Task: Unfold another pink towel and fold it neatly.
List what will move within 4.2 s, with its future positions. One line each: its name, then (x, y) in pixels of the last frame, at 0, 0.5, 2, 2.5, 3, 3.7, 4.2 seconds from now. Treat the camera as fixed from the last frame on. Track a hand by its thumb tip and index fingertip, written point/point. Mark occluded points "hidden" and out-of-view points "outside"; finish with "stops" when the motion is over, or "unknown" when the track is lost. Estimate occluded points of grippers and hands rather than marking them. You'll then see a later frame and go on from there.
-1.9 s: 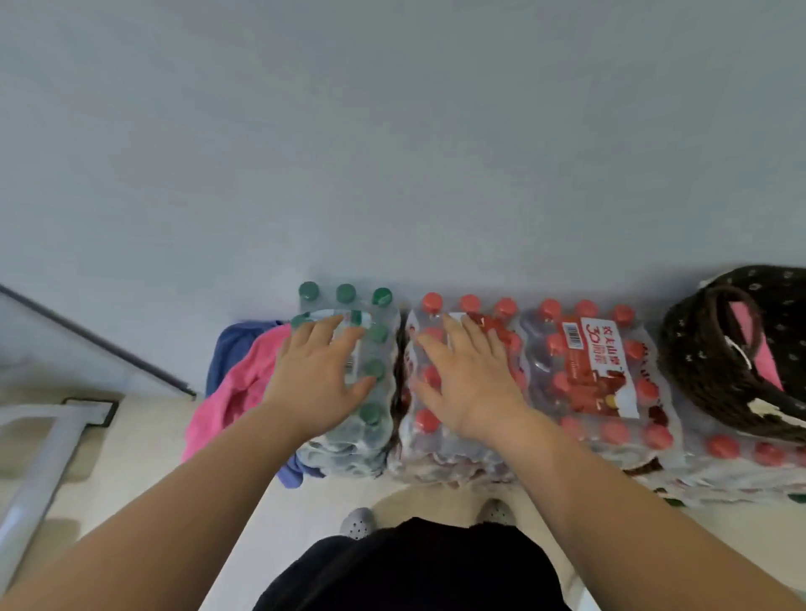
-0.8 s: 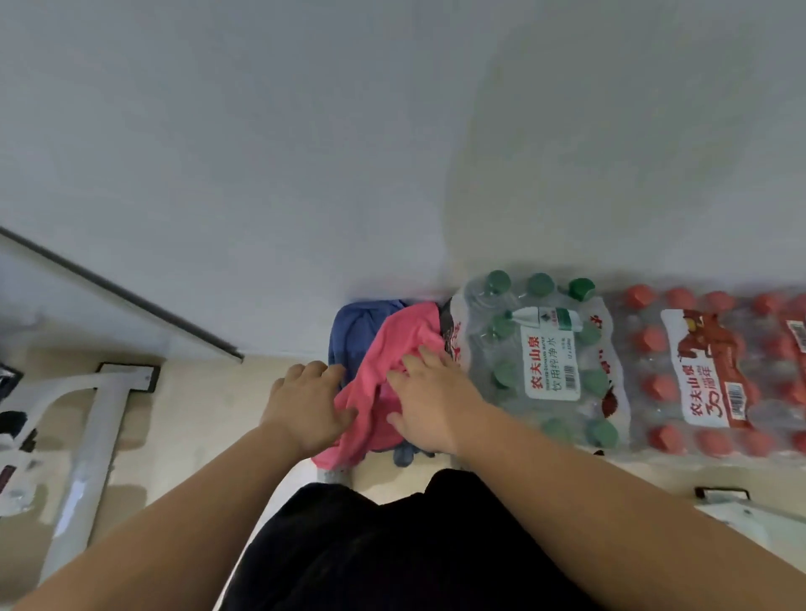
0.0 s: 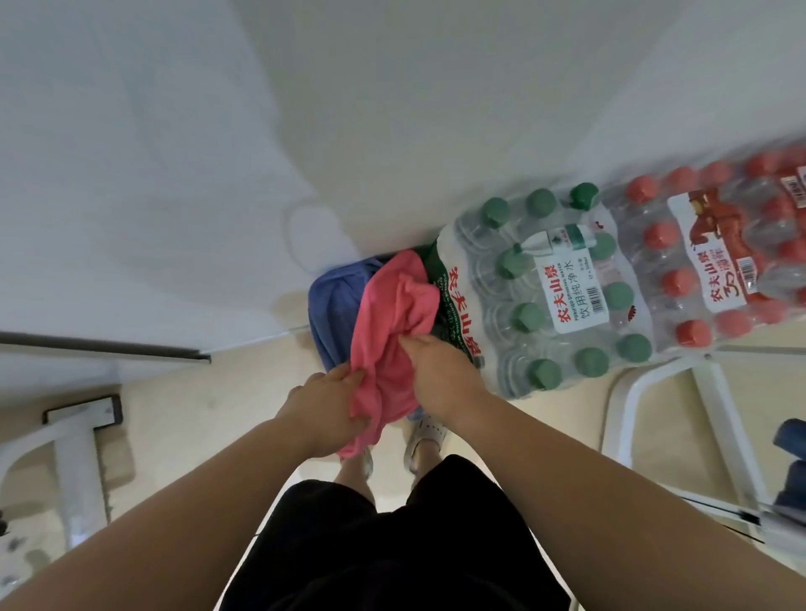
pink towel: (388, 346) (397, 374) outside outside (738, 419) (707, 369) (673, 285)
left hand: (368, 413)/(367, 368) (421, 391)/(409, 315) outside outside (686, 422)/(652, 444) (659, 315)/(630, 333) (653, 202)/(644, 211)
right hand: (420, 360)/(399, 339) (450, 360)/(422, 342) outside outside outside outside outside

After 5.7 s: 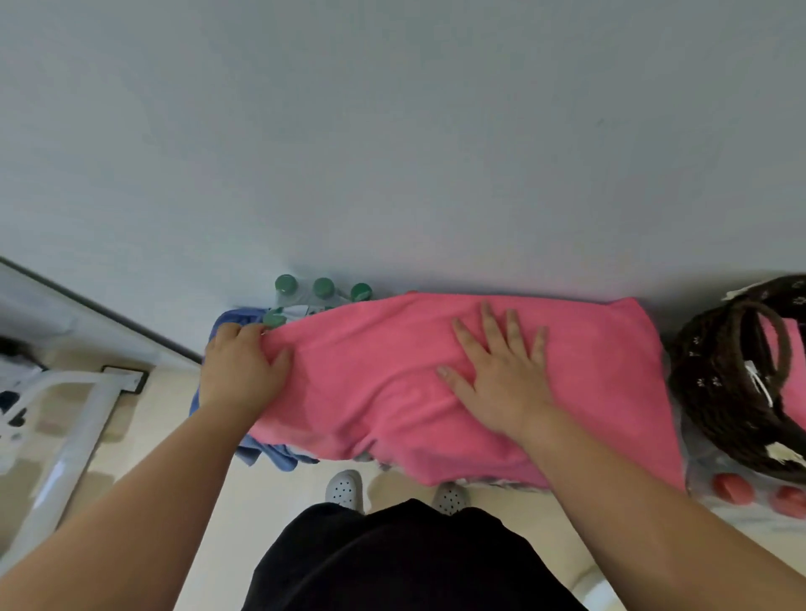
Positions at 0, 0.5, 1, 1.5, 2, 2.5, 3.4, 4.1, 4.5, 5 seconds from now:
pink towel: (447, 384) (420, 372) (402, 374) (377, 368) (380, 361) (372, 367) (443, 385) (508, 373) (538, 384) (543, 403)
left hand: (283, 350)/(263, 341) (252, 289)/(242, 289) (270, 370)/(273, 366) (254, 361)/(247, 344) (244, 394)/(239, 393) (229, 416)/(231, 407) (391, 421)/(401, 398) (541, 445)/(560, 421) (633, 462)/(652, 442) (490, 402)/(491, 408)
right hand: (443, 364)/(458, 314) (442, 357)/(462, 314) (287, 321)/(290, 306) (279, 309)/(288, 316) (249, 310)/(262, 285) (245, 311)/(257, 307) (444, 297)/(440, 288) (576, 331)/(565, 291) (660, 344)/(644, 306) (549, 341)/(536, 319)

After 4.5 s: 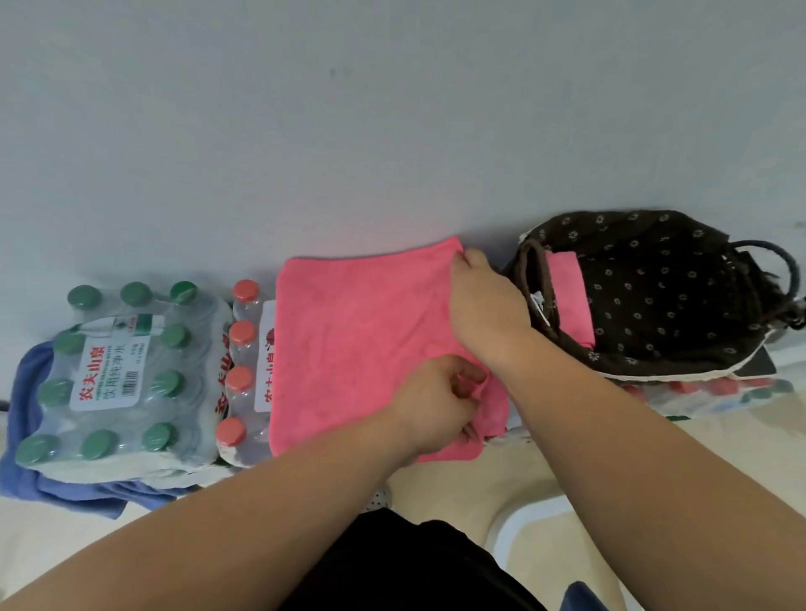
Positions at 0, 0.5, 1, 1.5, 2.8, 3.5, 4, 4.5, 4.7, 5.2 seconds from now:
pink towel: (378, 350) (381, 367) (389, 343) (334, 346) (172, 360) (184, 371) (187, 371) (194, 367) (198, 368) (225, 373)
left hand: (462, 402)/(479, 379) (329, 378)/(328, 383) (290, 427)/(260, 455) (219, 431)/(194, 453) (222, 401)/(185, 410) (286, 414)/(264, 426) (237, 439)/(252, 438) (286, 419)/(284, 431) (315, 409)/(298, 431) (160, 337)/(139, 314)
right hand: (475, 290)/(462, 259) (379, 306)/(368, 287) (263, 324)/(287, 299) (205, 314)/(230, 269) (279, 309)/(298, 301) (295, 326)/(290, 301) (280, 329)/(283, 303) (307, 315)/(308, 290) (313, 333)/(302, 299) (313, 271)/(330, 285)

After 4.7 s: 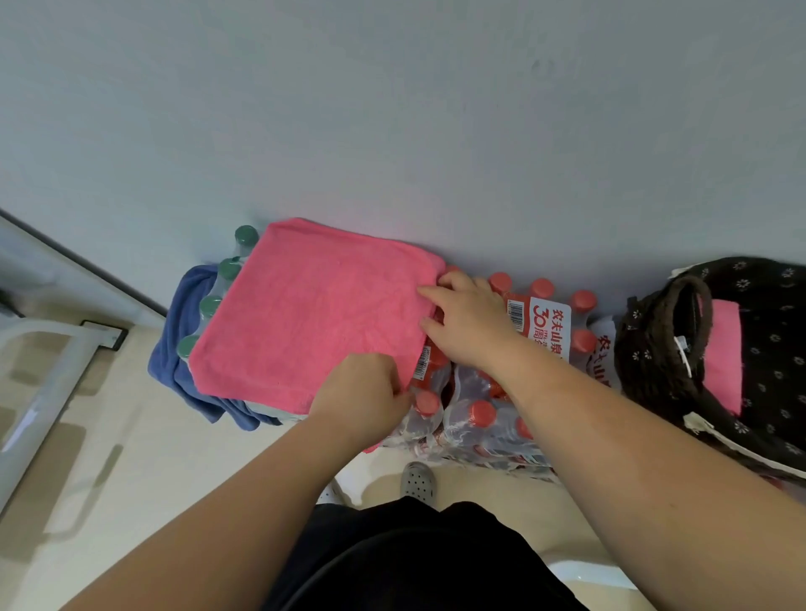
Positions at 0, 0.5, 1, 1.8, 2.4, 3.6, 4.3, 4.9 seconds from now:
pink towel: (321, 317) (339, 329) (331, 329) (314, 318) (310, 294) (289, 335) (308, 335) (302, 334)
left hand: (410, 386)/(390, 401) (299, 283)/(287, 259) (276, 227)/(269, 241) (245, 218)/(256, 218) (230, 178)/(240, 180) (202, 337)/(199, 334) (240, 255)/(229, 262) (240, 305)/(216, 306)
right hand: (423, 315)/(420, 281) (437, 257)/(447, 274) (431, 267)/(441, 265) (438, 256)/(422, 247) (435, 222)/(433, 206) (353, 396)/(376, 397) (322, 312)/(393, 289) (275, 325)/(336, 289)

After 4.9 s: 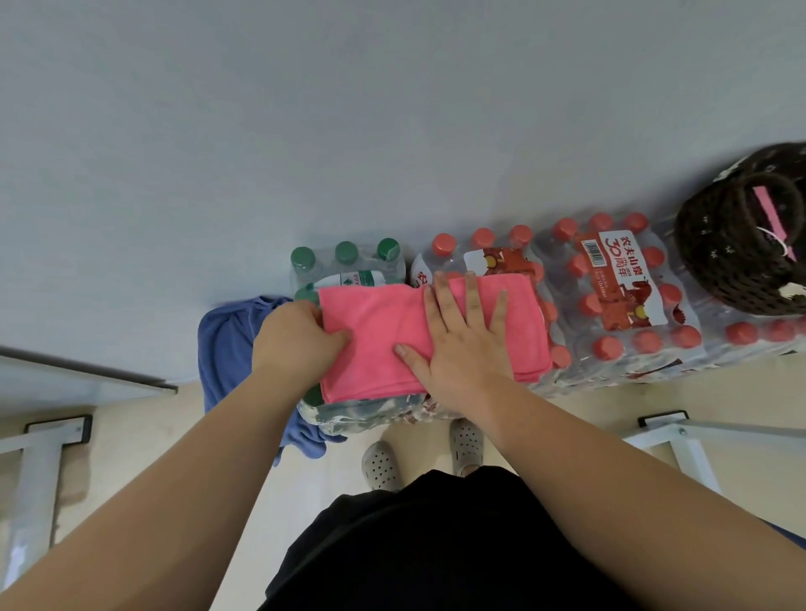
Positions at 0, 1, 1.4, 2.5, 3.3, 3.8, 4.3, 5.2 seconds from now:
pink towel: (426, 338) (516, 323) (515, 323) (502, 327) (513, 314) (502, 302) (507, 287) (510, 303)
left hand: (345, 332)/(323, 342) (506, 293)/(487, 246) (491, 309)/(488, 261) (493, 323)/(444, 285) (486, 324)/(483, 313) (500, 299)/(474, 257) (468, 288)/(473, 270) (531, 353)/(492, 296)
right hand: (400, 339)/(432, 283) (552, 293)/(533, 277) (532, 335)/(516, 317) (509, 307)/(489, 253) (533, 311)/(521, 252) (516, 300)/(492, 242) (531, 284)/(515, 237) (512, 318)/(512, 255)

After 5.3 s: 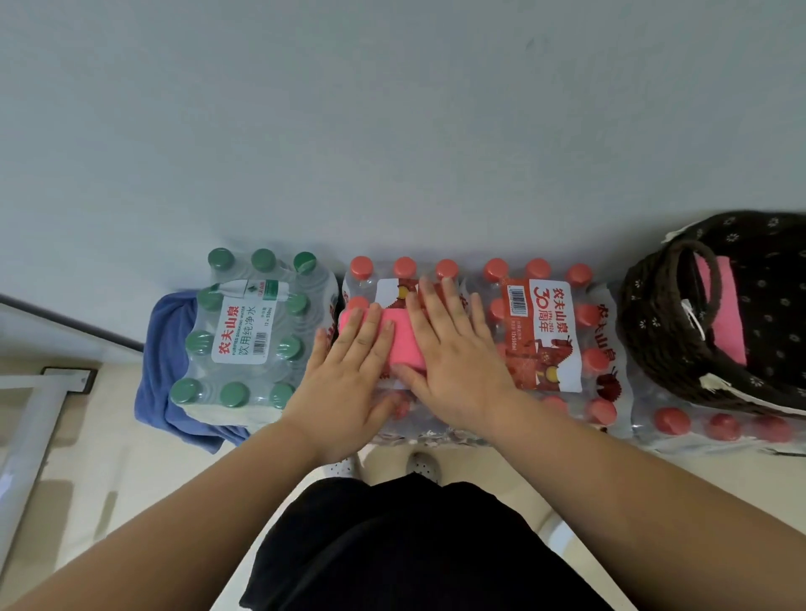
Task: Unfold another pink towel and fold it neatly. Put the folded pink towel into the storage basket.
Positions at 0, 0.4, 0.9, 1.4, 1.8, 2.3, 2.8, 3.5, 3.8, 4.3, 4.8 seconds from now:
pink towel: (399, 336) (411, 334) (404, 335) (431, 326) (595, 278) outside (791, 332) (769, 319) (750, 322) (748, 320) outside
left hand: (400, 391)/(388, 322) (404, 315)/(396, 271) (403, 324)/(397, 276) (425, 329)/(415, 303) (571, 283)/(581, 265) outside (779, 339)/(753, 308) (735, 341)/(734, 269) (738, 342)/(737, 259) (716, 348)/(713, 266) outside
right hand: (394, 361)/(417, 293) (417, 344)/(426, 289) (416, 328)/(425, 298) (433, 325)/(444, 295) (613, 270)/(652, 223) outside (798, 295)/outside (767, 348)/(760, 276) (747, 353)/(747, 285) (742, 352)/(743, 285) outside

